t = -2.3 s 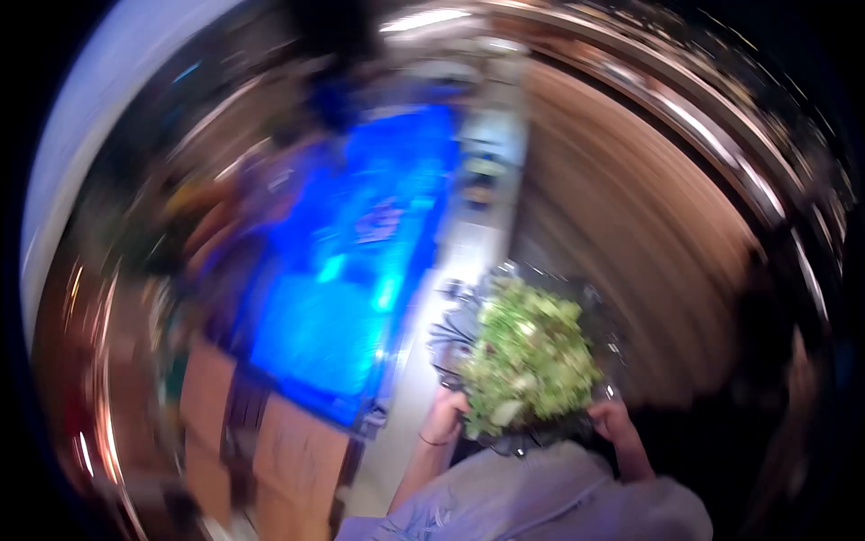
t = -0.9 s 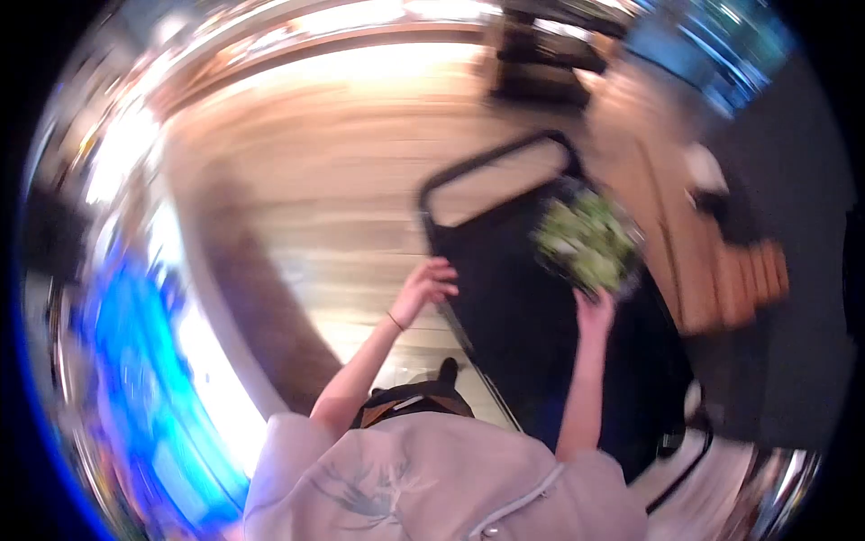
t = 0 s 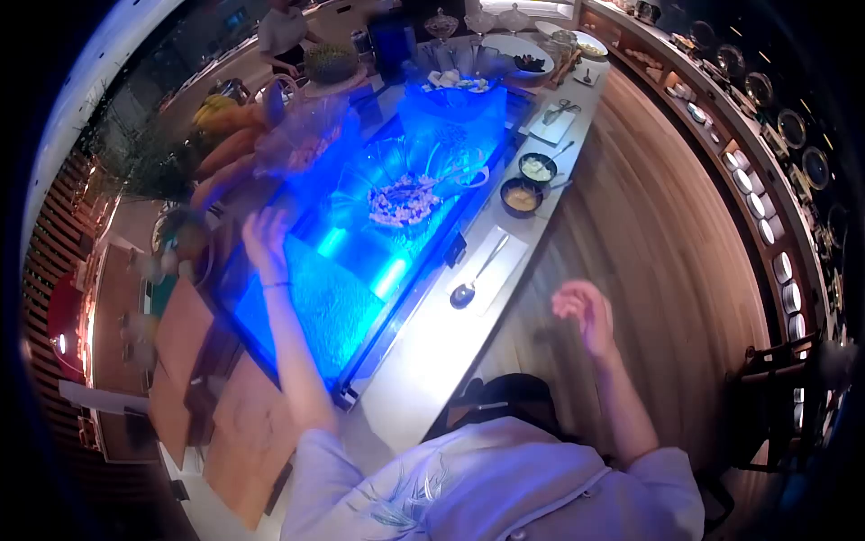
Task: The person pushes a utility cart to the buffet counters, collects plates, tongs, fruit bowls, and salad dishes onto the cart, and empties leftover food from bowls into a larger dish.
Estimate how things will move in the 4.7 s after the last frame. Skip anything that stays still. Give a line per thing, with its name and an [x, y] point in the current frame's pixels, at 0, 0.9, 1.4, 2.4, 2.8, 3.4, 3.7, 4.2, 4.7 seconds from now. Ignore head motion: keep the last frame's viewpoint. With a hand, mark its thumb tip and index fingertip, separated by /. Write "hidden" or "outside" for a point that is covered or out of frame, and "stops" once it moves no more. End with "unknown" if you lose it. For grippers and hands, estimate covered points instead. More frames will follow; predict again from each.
glass bowl of lettuce: hidden hidden hidden [762, 407] [762, 407] [762, 407] [762, 407] [760, 389] [735, 409]
glass bowl of chopped cucumber and fruit: [456, 78] [453, 70] [539, 94] [531, 524] [460, 540] outside stops
glass bowl of sliced pink meat: [307, 141] [310, 130] [340, 114] [662, 269] [645, 196] [636, 122] [633, 93] [634, 130] [617, 228]
left hand: [251, 220]/[255, 209] [272, 179]/[280, 174] [293, 187]/[295, 172] [615, 182]/[644, 200] [608, 116]/[646, 151] [588, 57]/[634, 94] [582, 36]/[635, 76] [586, 75]/[646, 116] [572, 171]/[624, 193]
right hand: [596, 289]/[566, 288] [488, 88]/[475, 86] [584, 128]/[590, 127] outside [387, 507]/[424, 526] outside outside [669, 466]/[670, 445] [654, 474]/[642, 463]

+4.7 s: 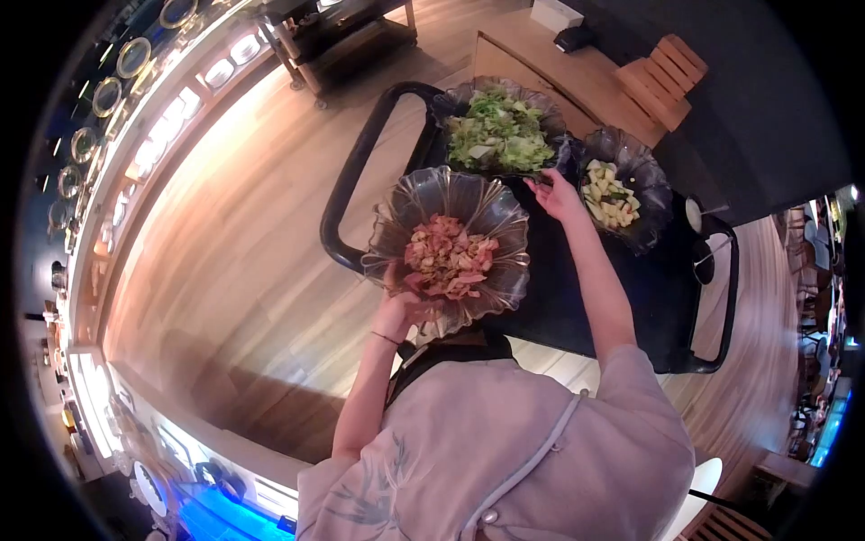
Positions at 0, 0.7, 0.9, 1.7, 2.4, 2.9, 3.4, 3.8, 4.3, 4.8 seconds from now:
glass bowl of lettuce: [499, 131] [492, 140] [486, 145] [509, 123] stops
glass bowl of sliced pink meat: [447, 253] [431, 254] [428, 258] [448, 233] stops
glass bowl of corn salad: [450, 422] [450, 422] [450, 422] [450, 422] [450, 422] outside outside outside outside [449, 455]
metal slotted serving tongs: [415, 395] [415, 395] [415, 395] [415, 395] [415, 395] [259, 538] outside outside [293, 504] [296, 509]
left hand: [419, 299]/[398, 258] [395, 282]/[407, 274] [388, 281]/[402, 281] [340, 359]/[354, 346] [277, 522]/[276, 518] outside outside outside outside [319, 498]/[370, 508]
right hand: [546, 167]/[539, 175] [531, 178]/[525, 182] [528, 182]/[523, 189] [561, 233]/[549, 237] [244, 269]/[245, 271] outside outside outside [271, 505]/[269, 508] [283, 487]/[284, 515]

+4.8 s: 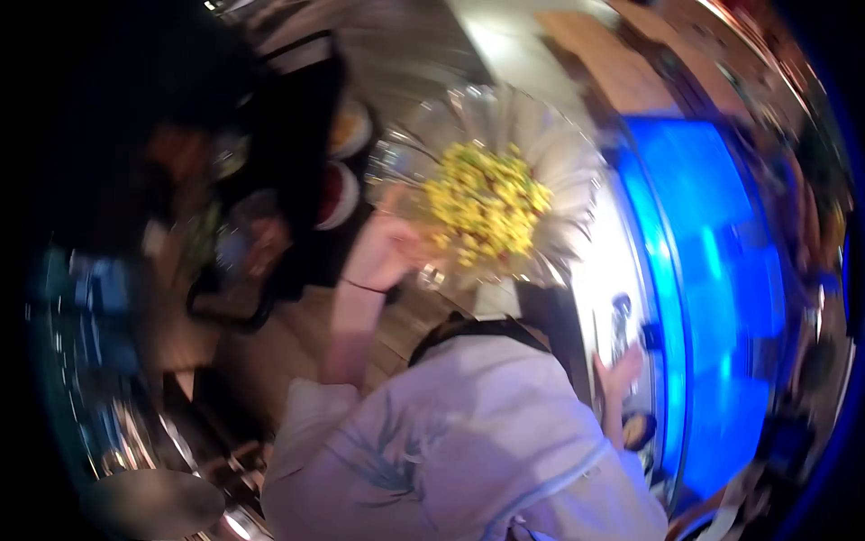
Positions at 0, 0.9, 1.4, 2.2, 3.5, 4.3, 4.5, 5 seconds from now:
glass bowl of chopped cucumber and fruit: [231, 152] [231, 152] [231, 152] hidden [211, 139] [208, 113] [207, 105] [228, 129]
glass bowl of corn salad: [487, 196] [287, 162] [263, 127] [184, 122] [204, 109] [227, 126] [221, 129] hidden
metal slotted serving tongs: [620, 329] [586, 292] [458, 113] [321, 76] [271, 76] stops
metal serving spoon: [622, 311] [595, 273] [459, 100] [310, 71] hidden [220, 73] stops
white rectangular plate: [620, 338] [579, 304] [448, 116] [307, 78] [260, 77] stops
left hand: [414, 235]/[410, 182] [292, 197]/[295, 180] [274, 164]/[259, 167] [184, 170]/[176, 175] [221, 122]/[214, 157] [252, 143]/[239, 170] [245, 145]/[232, 172] [226, 170]/[232, 162]
right hand: [597, 354]/[638, 341] [559, 317]/[595, 300] [458, 144]/[475, 119] [331, 95]/[334, 76] [227, 114]/[227, 121] [224, 82]/[222, 89] [224, 69]/[221, 76] [240, 90]/[236, 95]

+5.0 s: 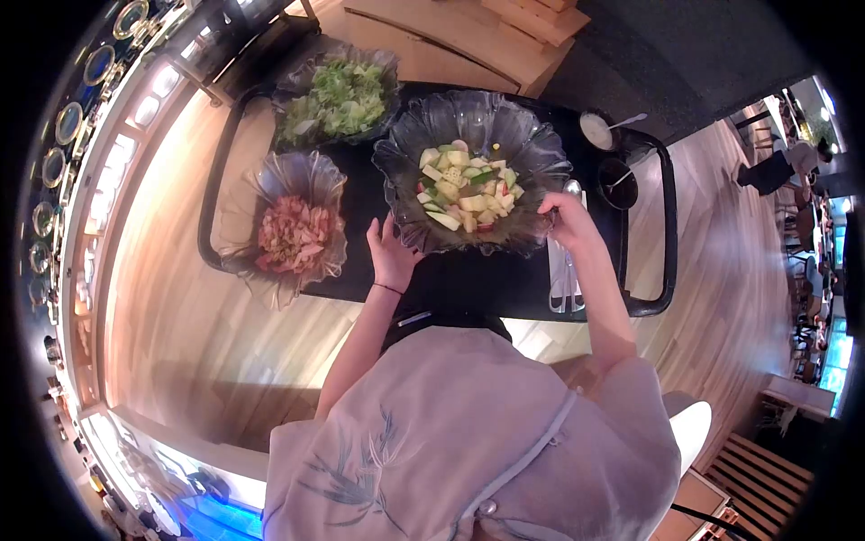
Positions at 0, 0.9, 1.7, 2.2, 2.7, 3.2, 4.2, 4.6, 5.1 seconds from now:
glass bowl of chopped cucumber and fruit: [470, 179] [487, 143] [488, 120] [488, 120] [488, 120] [488, 120] [488, 120] hidden hidden
metal slotted serving tongs: [568, 264] [578, 243] [541, 249] [286, 349] [169, 346] [132, 230] [194, 24] [203, 3] outside
metal serving spoon: [573, 193] [584, 194] [534, 219] [227, 343] [129, 351] [103, 222] [183, 15] outside outside
white rectangular plate: [564, 257] [566, 244] [537, 262] [297, 351] [170, 351] [129, 233] [180, 50] [177, 24] [167, 19]
left hand: [376, 219]/[406, 205] [453, 172]/[429, 160] [423, 301]/[426, 294] [317, 376]/[337, 356] [162, 363]/[170, 334] [129, 235]/[144, 225] [179, 53]/[194, 53] [167, 39]/[179, 36] [159, 37]/[167, 33]
right hand: [544, 206]/[536, 192] [573, 214]/[595, 209] [528, 280]/[549, 252] [323, 391]/[319, 335] [189, 366]/[169, 333] [141, 250]/[137, 220] [199, 33]/[205, 33] [209, 8]/[214, 6] outside

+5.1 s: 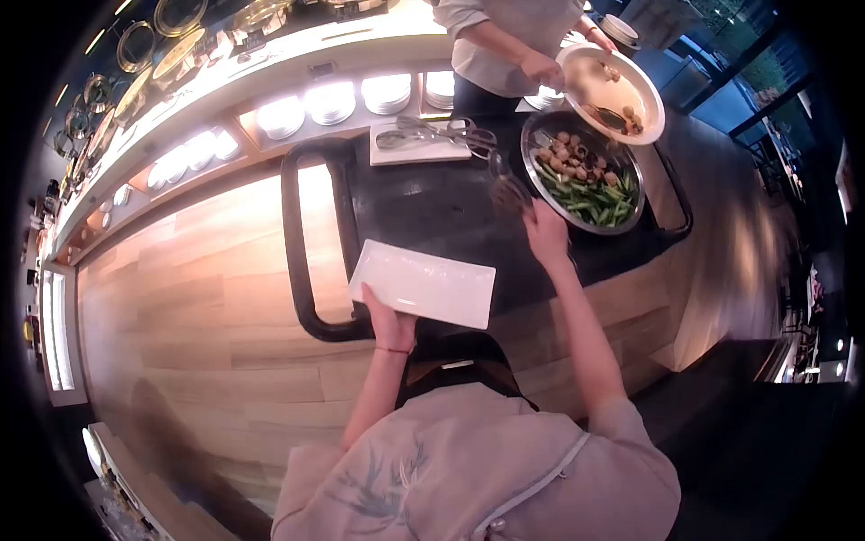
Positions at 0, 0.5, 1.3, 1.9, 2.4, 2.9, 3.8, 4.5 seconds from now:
metal slotted serving tongs: [515, 197] [419, 120] [423, 123] [417, 136] [430, 135] [445, 135] [444, 134] [433, 136]
metal serving spoon: [500, 169] [411, 100] [416, 95] [407, 103] [420, 106] [420, 106] hidden hidden
white rectangular plate: [423, 284] [402, 226] [412, 151] stops
metal scissor-handled tongs: [430, 137] [430, 137] [399, 126] [394, 142] [398, 144] [398, 144] hidden hidden
left hand: [365, 282]/[388, 264] [352, 236]/[364, 220] [375, 148]/[392, 141] [419, 154]/[422, 169] [415, 185]/[419, 192] [410, 194]/[414, 200] [424, 126]/[429, 110] [425, 146]/[425, 120]
right hand: [527, 211]/[529, 203] [436, 137]/[439, 123] [437, 133]/[441, 123] [435, 141]/[432, 131] [441, 139]/[435, 129] [451, 140]/[445, 127] [456, 139]/[447, 131] [454, 137]/[444, 124]

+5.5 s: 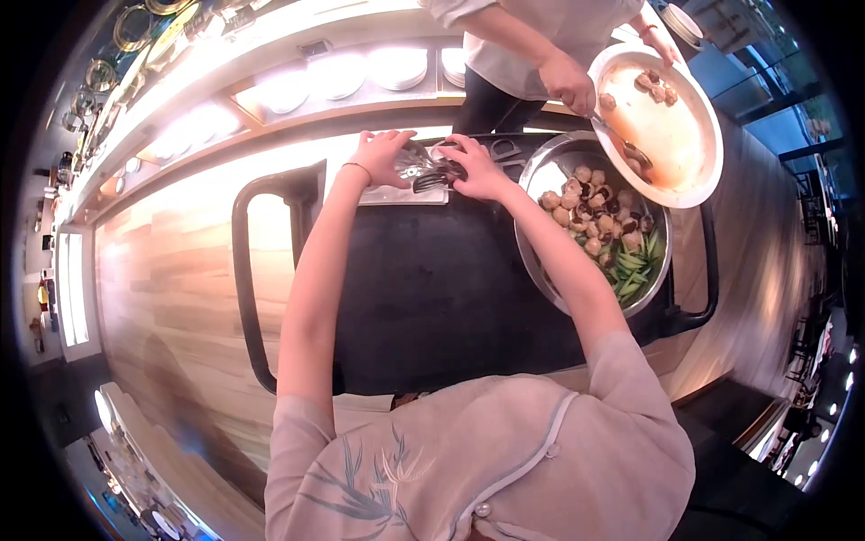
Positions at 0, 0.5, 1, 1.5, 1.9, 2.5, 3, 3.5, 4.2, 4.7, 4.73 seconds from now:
metal slotted serving tongs: [439, 177] [414, 171] hidden hidden hidden hidden hidden hidden hidden hidden hidden
left hand: [404, 185]/[416, 132] [348, 347]/[334, 325] [299, 457]/[293, 448] [279, 486]/[276, 480] [240, 492]/[239, 488] [230, 522]/[228, 525] outside outside outside outside outside
right hand: [457, 175]/[443, 149] [447, 176]/[432, 145] [232, 251]/[230, 229] [194, 437]/[192, 439] [222, 501]/[223, 503] [201, 505]/[203, 506] outside [222, 539]/outside outside outside outside

